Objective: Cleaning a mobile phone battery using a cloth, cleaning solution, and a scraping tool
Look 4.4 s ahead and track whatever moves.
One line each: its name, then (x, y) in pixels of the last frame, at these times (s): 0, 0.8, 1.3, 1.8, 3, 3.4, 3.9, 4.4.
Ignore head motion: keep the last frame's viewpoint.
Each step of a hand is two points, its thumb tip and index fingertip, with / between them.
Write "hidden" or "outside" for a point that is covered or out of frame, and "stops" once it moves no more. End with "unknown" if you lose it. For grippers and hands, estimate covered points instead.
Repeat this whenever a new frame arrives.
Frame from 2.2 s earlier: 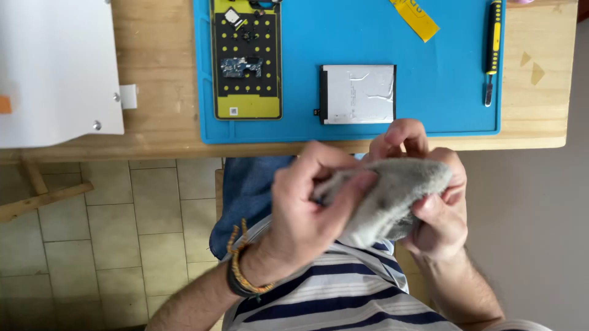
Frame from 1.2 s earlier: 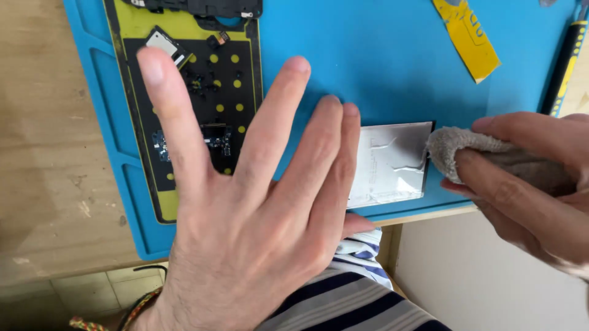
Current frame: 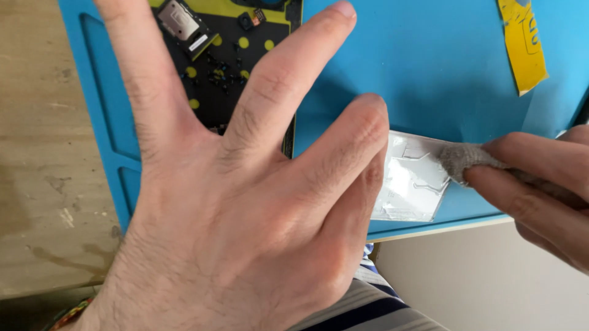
grey cleaning cloth: (479, 165) (466, 161) (468, 166) (455, 165) (459, 165) (484, 168) (467, 178) (455, 185)
silver phone battery: (398, 177) hidden hidden hidden (402, 207) (417, 206) (418, 213) (409, 213)
right hand: (497, 195)/(469, 156) (486, 197)/(464, 159) (494, 194)/(467, 157) (479, 176)/(442, 161) (463, 155)/(420, 147) (453, 131)/(397, 144) unknown

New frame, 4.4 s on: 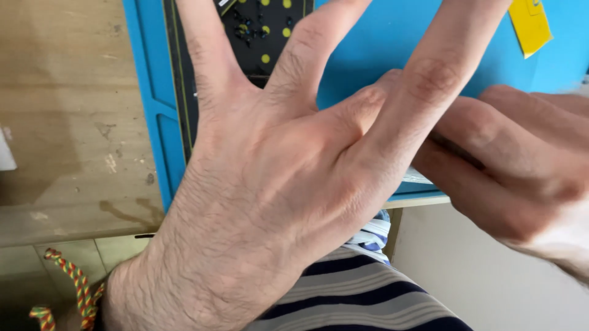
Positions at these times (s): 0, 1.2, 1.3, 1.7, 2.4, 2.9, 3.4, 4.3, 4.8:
grey cleaning cloth: (457, 152) (451, 155) (459, 163) (467, 160) (450, 162) (460, 136) (446, 144) (401, 180) (422, 179)
silver phone battery: (414, 175) (414, 144) (409, 144) (412, 137) (398, 147) (400, 156) (396, 169) (414, 143) (444, 139)
left hand: (359, 136)/(353, 75) (344, 129)/(347, 68) (344, 129)/(348, 68) (340, 131)/(346, 73) (339, 125)/(348, 68) (337, 120)/(351, 58) (336, 122)/(355, 60) (326, 126)/(350, 68) (338, 125)/(373, 66)
right hand: (512, 142)/(460, 131) (473, 147)/(407, 133) (465, 149)/(405, 133) (473, 137)/(406, 130) (404, 162)/(401, 138) (420, 181)/(411, 138) (418, 163)/(391, 141) (417, 193)/(403, 174) (435, 186)/(429, 171)

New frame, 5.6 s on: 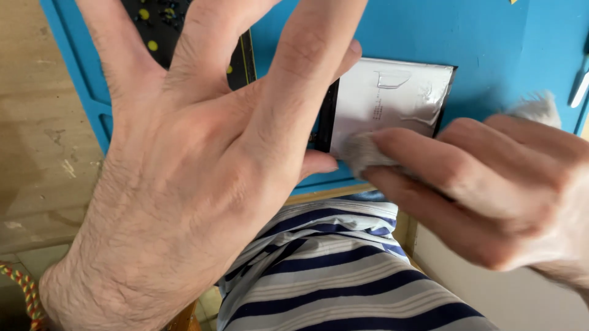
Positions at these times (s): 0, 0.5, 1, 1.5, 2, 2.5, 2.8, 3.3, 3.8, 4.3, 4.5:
grey cleaning cloth: (373, 154) (394, 157) (421, 150) (368, 158) (423, 162) (413, 165) (401, 163) (409, 143) (413, 149) (427, 155) (388, 147)
silver phone battery: (387, 106) (374, 111) (377, 109) (381, 107) (385, 115) (377, 118) (378, 119) (415, 132) (418, 134) (387, 108) (378, 109)
left hand: (266, 119)/(281, 52) (272, 119)/(291, 50) (274, 117)/(295, 43) (277, 111)/(300, 34) (274, 116)/(300, 38) (273, 117)/(300, 36) (288, 85)/outside unknown
right hand: (384, 166)/(394, 133) (393, 167)/(400, 153) (441, 169)/(420, 148) (384, 174)/(388, 146) (452, 178)/(408, 163) (451, 176)/(411, 161) (418, 173)/(406, 162) (390, 162)/(407, 154) (407, 159)/(425, 162) (429, 164)/(419, 157) (404, 150)/(389, 150)

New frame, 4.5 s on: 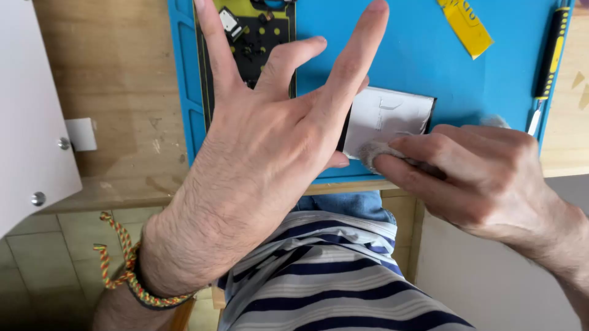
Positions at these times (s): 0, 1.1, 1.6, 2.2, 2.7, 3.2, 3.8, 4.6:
grey cleaning cloth: (391, 156) (410, 160) (398, 174) (383, 160) (475, 169) (454, 175) (434, 175) (425, 171)
silver phone battery: (385, 124) hidden hidden (381, 120) (400, 124) (403, 125) (398, 124) (396, 124)
right hand: (404, 159)/(391, 159) (412, 169)/(404, 157) (364, 167)/(373, 153) (383, 169)/(398, 152) (480, 172)/(468, 174) (442, 183)/(451, 167) (432, 180)/(433, 168) (413, 177)/(414, 168)

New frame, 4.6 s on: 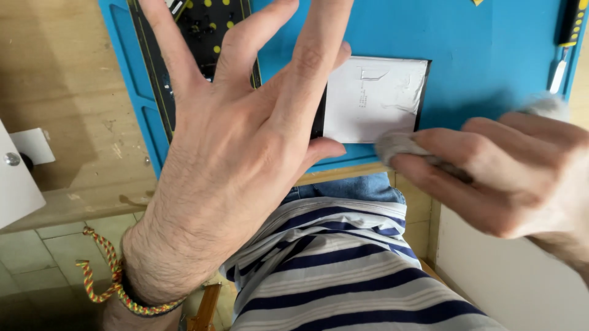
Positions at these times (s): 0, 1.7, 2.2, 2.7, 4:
grey cleaning cloth: (414, 152) outside outside outside outside
left hand: (344, 152)/outside outside outside outside outside

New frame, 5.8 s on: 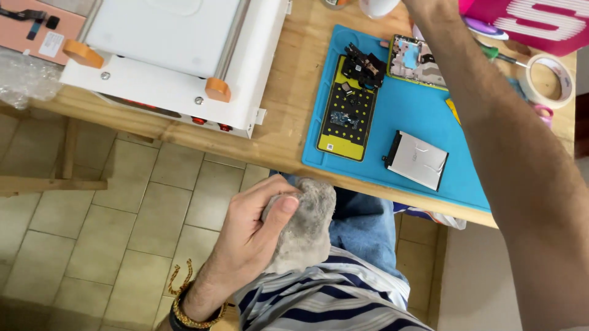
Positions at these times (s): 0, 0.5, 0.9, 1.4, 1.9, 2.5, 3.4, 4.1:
grey cleaning cloth: (302, 225) (370, 195) (435, 209) (493, 209) (512, 214) (467, 202) (497, 188) (512, 193)
silver phone battery: (416, 160) (416, 160) (416, 160) (416, 160) (425, 150) (423, 139) (429, 121) (440, 133)
left hand: (293, 197)/(295, 213) (396, 163)/(384, 189) (466, 189)/(441, 194) (468, 196)/(473, 208) (432, 131)/(426, 111) (435, 131)/(428, 100) (390, 161)/(439, 92) (443, 187)/(432, 101)

